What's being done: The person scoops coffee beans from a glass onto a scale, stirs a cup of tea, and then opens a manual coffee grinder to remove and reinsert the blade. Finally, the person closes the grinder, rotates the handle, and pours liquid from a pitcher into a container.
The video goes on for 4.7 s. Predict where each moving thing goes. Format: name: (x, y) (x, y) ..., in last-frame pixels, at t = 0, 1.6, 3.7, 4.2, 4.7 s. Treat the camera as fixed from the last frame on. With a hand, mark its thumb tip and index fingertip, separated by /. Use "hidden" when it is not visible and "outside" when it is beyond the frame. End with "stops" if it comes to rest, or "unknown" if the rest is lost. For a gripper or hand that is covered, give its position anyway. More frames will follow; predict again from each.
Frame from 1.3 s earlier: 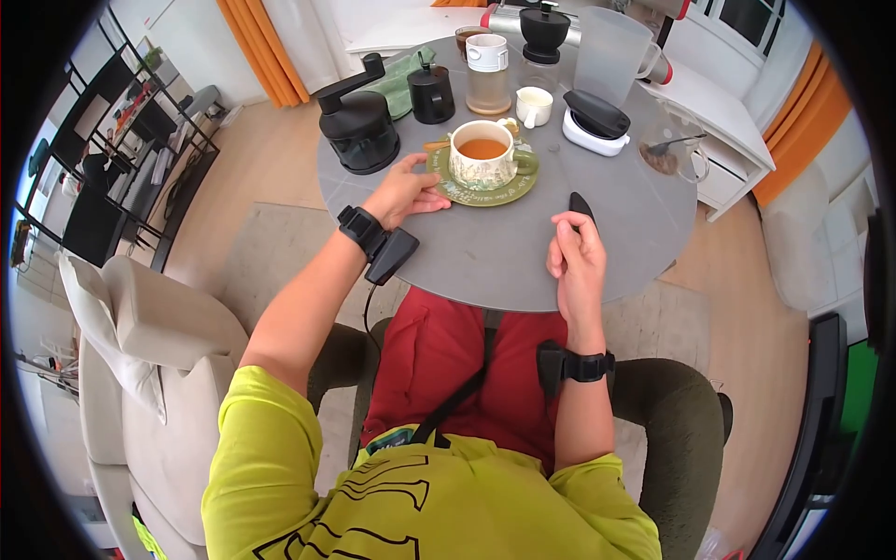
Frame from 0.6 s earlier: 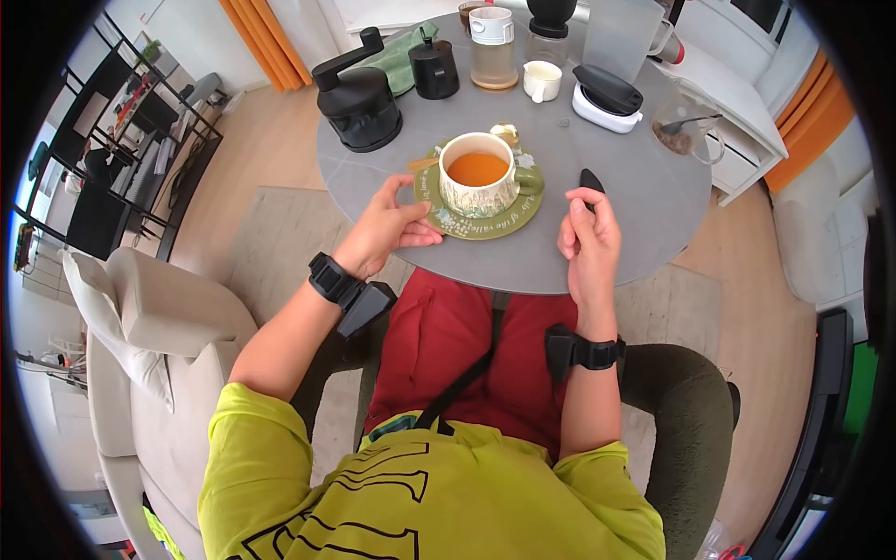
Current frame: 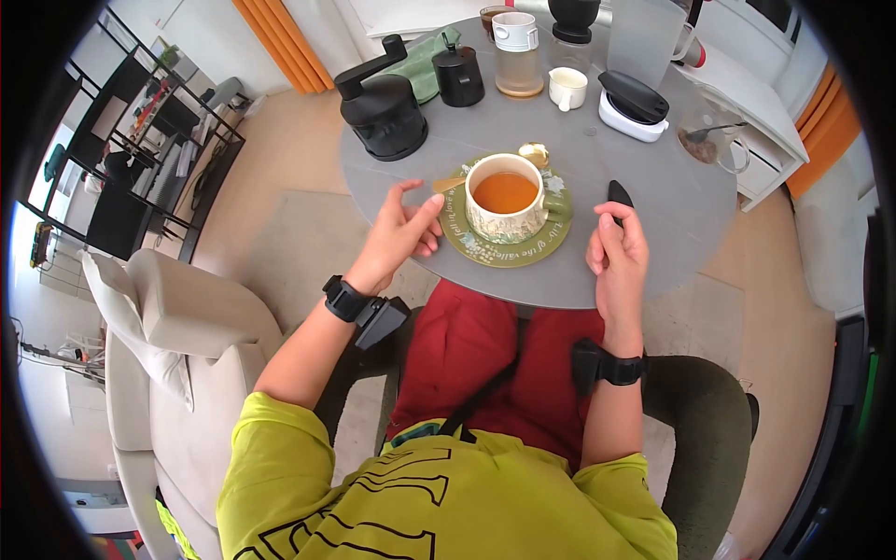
long gold spoon: (479, 169) (481, 177) (440, 184) (448, 169) (448, 187)
left hand: (439, 204)/(429, 190) (434, 161)/(435, 154) (409, 173)/(417, 161) (423, 180)/(426, 162) (417, 174)/(424, 166)

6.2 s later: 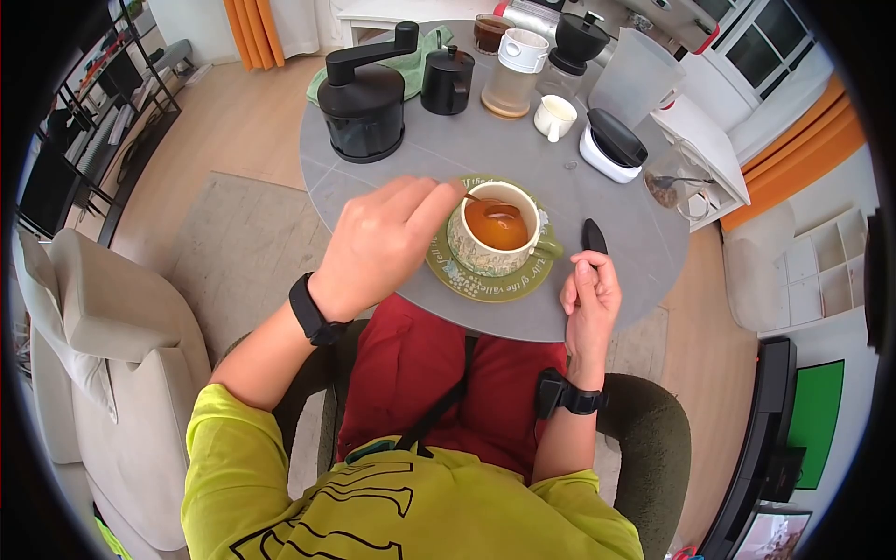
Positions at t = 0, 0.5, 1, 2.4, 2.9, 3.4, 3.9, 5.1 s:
long gold spoon: (472, 199) (474, 226) (469, 198) (482, 215) (461, 193) (475, 215) (446, 190) (448, 213)
left hand: (438, 203)/(449, 191) (439, 209)/(451, 199) (433, 196)/(443, 187) (447, 200)/(445, 191) (421, 197)/(430, 185) (440, 193)/(434, 185) (391, 181)/(389, 177) (377, 228)/(386, 215)

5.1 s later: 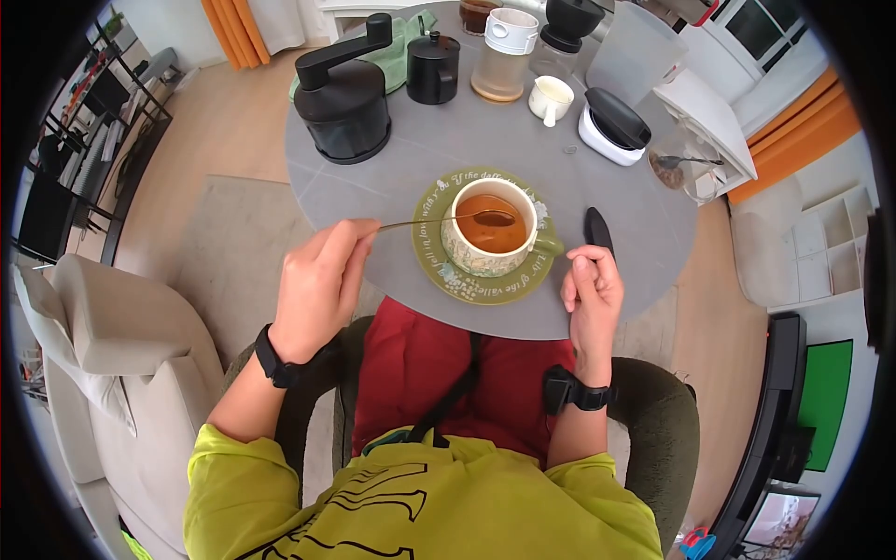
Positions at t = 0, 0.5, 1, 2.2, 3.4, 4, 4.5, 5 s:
floral teacup with green handle: (490, 227) (490, 227) (490, 227) (489, 226) (550, 201) (545, 194) (557, 193) (564, 183)
long gold spoon: (435, 220) (436, 217) (435, 215) (403, 181) (405, 179) (407, 191) stops
left hand: (362, 242)/(370, 228) (362, 240)/(369, 226) (361, 238)/(368, 224) (340, 210)/(348, 209) (335, 204)/(343, 203) (339, 207)/(347, 206) (342, 209)/(349, 205) unknown

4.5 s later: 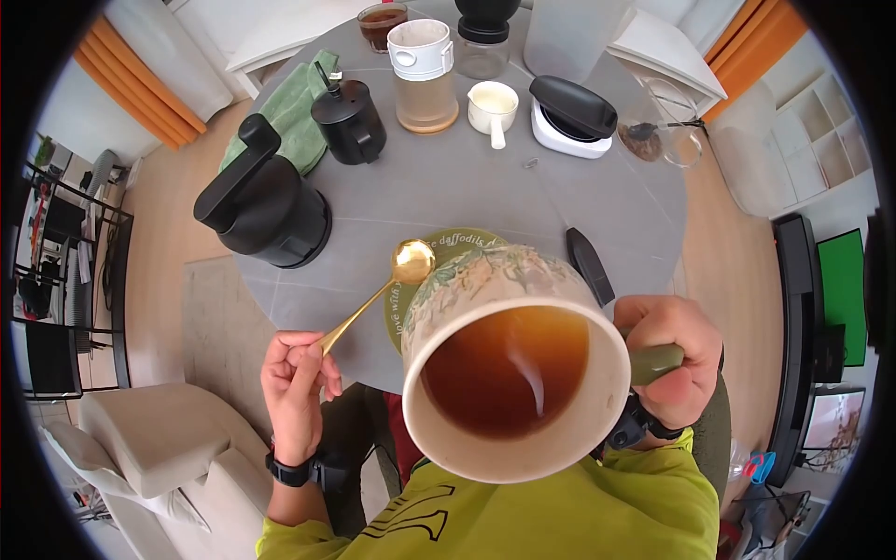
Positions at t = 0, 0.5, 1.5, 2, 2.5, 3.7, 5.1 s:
floral teacup with green handle: (514, 367) (518, 370) (491, 316) (489, 299) (492, 280) (492, 359) (463, 306)
right hand: (651, 415)/(626, 361) (689, 411)/(637, 363) (637, 309)/(601, 321) (634, 289)/(597, 307) (648, 271)/(617, 301) (650, 398)/(604, 357) (539, 300)/(537, 333)

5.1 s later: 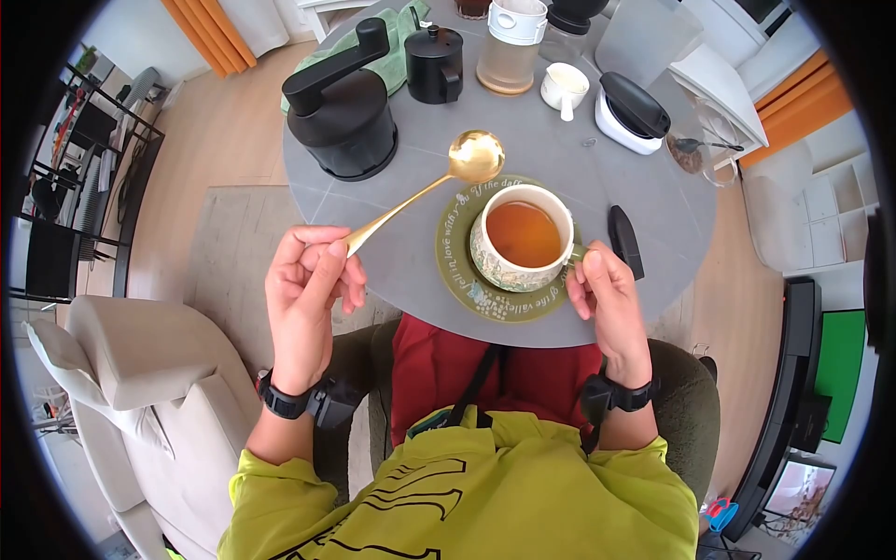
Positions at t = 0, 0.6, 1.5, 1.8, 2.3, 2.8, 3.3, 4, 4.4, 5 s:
long gold spoon: hidden (426, 201) (481, 255) (476, 234) (500, 233) (487, 236) stops
right hand: (591, 247)/(581, 281) (579, 257)/(565, 277) (602, 259)/(595, 256) (601, 265)/(591, 265) (604, 267)/(593, 268) (605, 265)/(591, 269) (601, 261)/(587, 267) (620, 258)/(601, 265) unknown

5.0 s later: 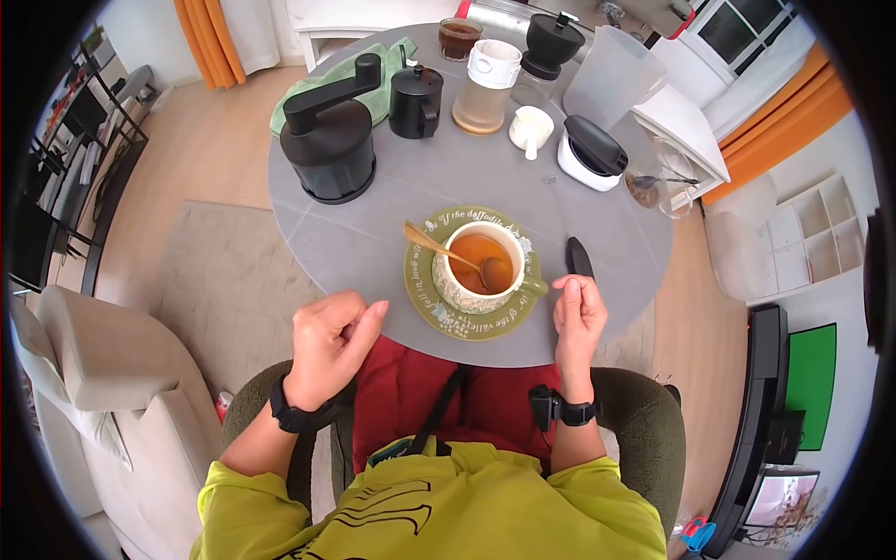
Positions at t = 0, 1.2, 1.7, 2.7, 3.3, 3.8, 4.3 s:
long gold spoon: (454, 256) (454, 256) (460, 255) (475, 234) (480, 229) (467, 260) (459, 233)
left hand: (378, 304)/(353, 331) (371, 292)/(362, 265) (435, 239)/(436, 209) (455, 217)/(465, 213) (458, 209)/(466, 207) (441, 238)/(451, 233) (430, 225)/(442, 218)
right hand: (573, 280)/(556, 287) (567, 283)/(555, 285) (565, 287)/(555, 290) (560, 293)/(553, 294) stops

